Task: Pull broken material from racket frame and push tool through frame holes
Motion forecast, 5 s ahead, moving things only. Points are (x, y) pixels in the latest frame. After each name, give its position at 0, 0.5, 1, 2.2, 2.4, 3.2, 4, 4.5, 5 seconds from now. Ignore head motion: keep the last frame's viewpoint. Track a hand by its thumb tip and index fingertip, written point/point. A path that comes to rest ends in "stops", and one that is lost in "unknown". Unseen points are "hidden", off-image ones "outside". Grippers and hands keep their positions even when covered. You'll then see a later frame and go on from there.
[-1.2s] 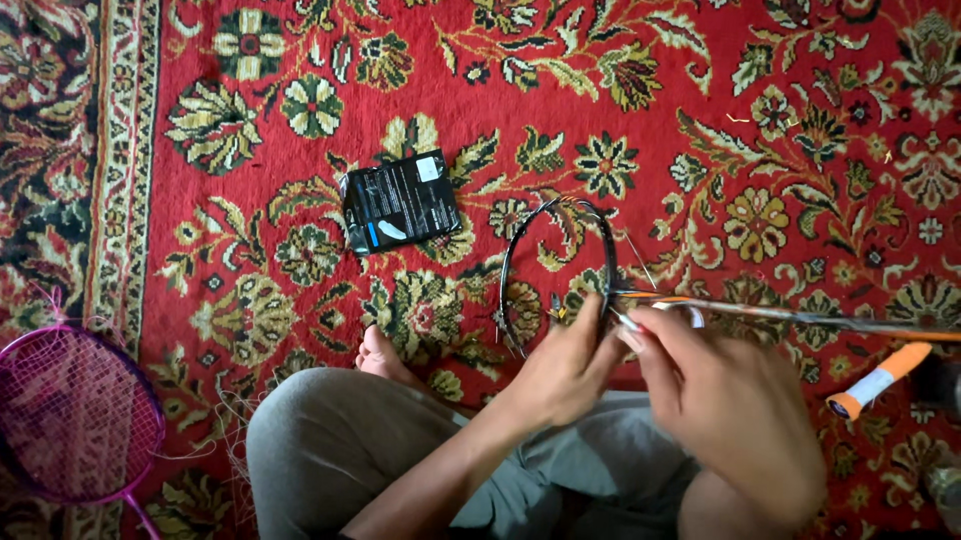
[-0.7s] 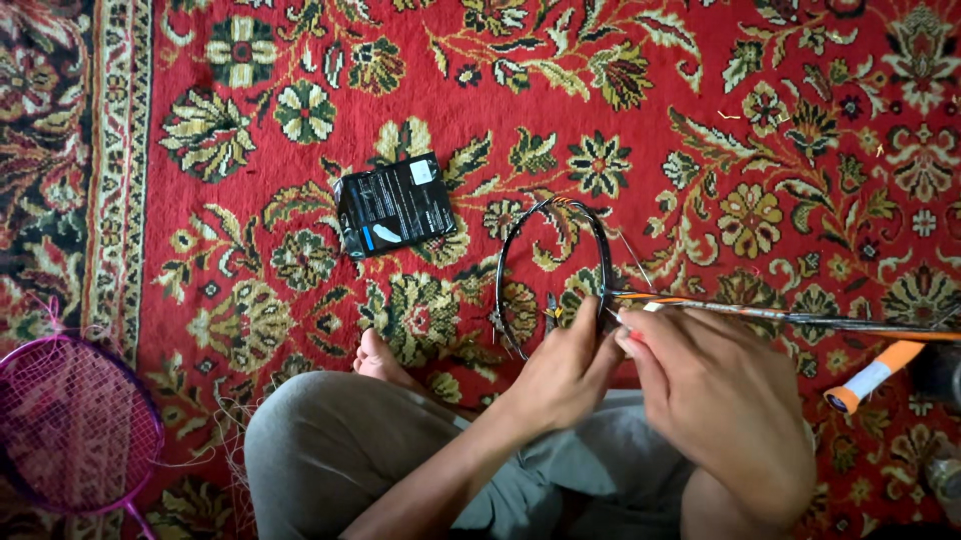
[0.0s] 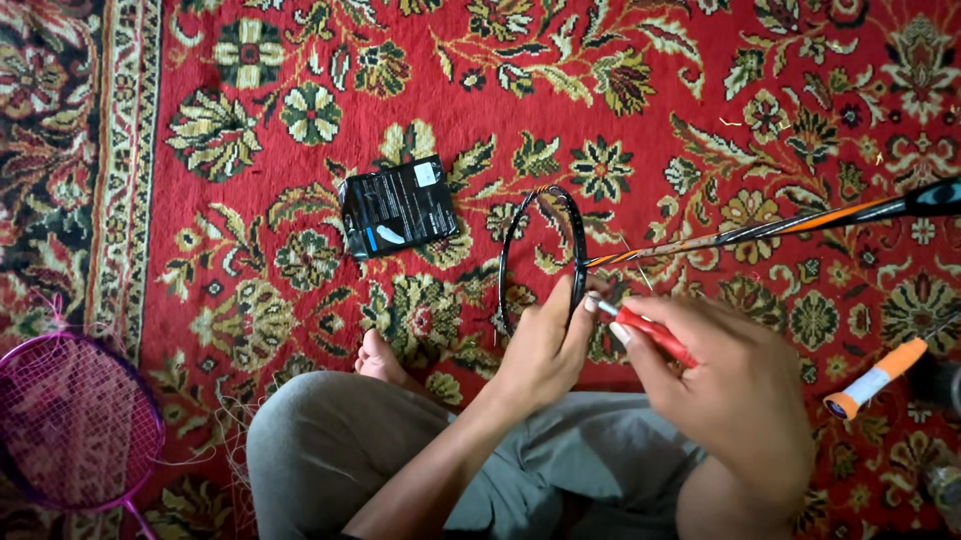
black and orange badminton racket: (586, 264) (594, 275) (616, 295) (597, 270) (609, 276) (584, 245) (601, 264) (601, 274) (587, 242)
red-handled awl tool: (643, 326) (636, 333) (628, 340) (637, 336) (625, 332) (650, 330) (632, 338) (633, 342) (644, 327)
left hand: (590, 300)/(603, 292) (601, 310)/(616, 311) (626, 337)/(623, 320) (605, 312)/(604, 317) (616, 322)/(626, 311) (595, 294)/(603, 300) (608, 315)/(610, 322) (614, 326)/(621, 320) (598, 299)/(591, 311)
right hand: (636, 330)/(632, 308) (630, 340)/(630, 314) (636, 346)/(631, 337) (631, 344)/(637, 324) (628, 339)/(623, 321) (642, 335)/(645, 309) (623, 339)/(627, 315) (626, 346)/(643, 338) (632, 331)/(635, 295)

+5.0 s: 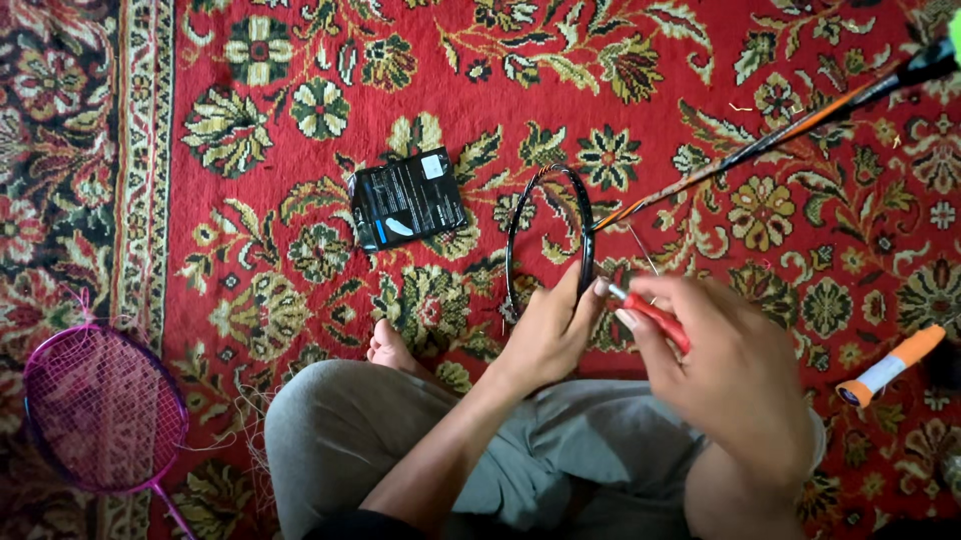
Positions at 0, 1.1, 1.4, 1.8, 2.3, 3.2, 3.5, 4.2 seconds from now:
black and orange badminton racket: (593, 229) (602, 241) (602, 239) (594, 216) (592, 213) (587, 210) (578, 193) (589, 209)
red-handled awl tool: (649, 312) (635, 322) (620, 314) (641, 301) (639, 308) (607, 295) (636, 305) (618, 318)
left hand: (604, 286)/(597, 298) (619, 306)/(626, 297) (617, 297)/(627, 297) (607, 283)/(608, 287) (596, 284)/(601, 293) (604, 284)/(608, 283) (595, 269)/(605, 273) (613, 303)/(621, 287)
right hand: (637, 316)/(640, 280) (628, 324)/(636, 316) (622, 314)/(645, 335) (644, 309)/(641, 279) (618, 310)/(626, 289) (609, 302)/(625, 314) (625, 306)/(634, 272) (614, 314)/(620, 312)

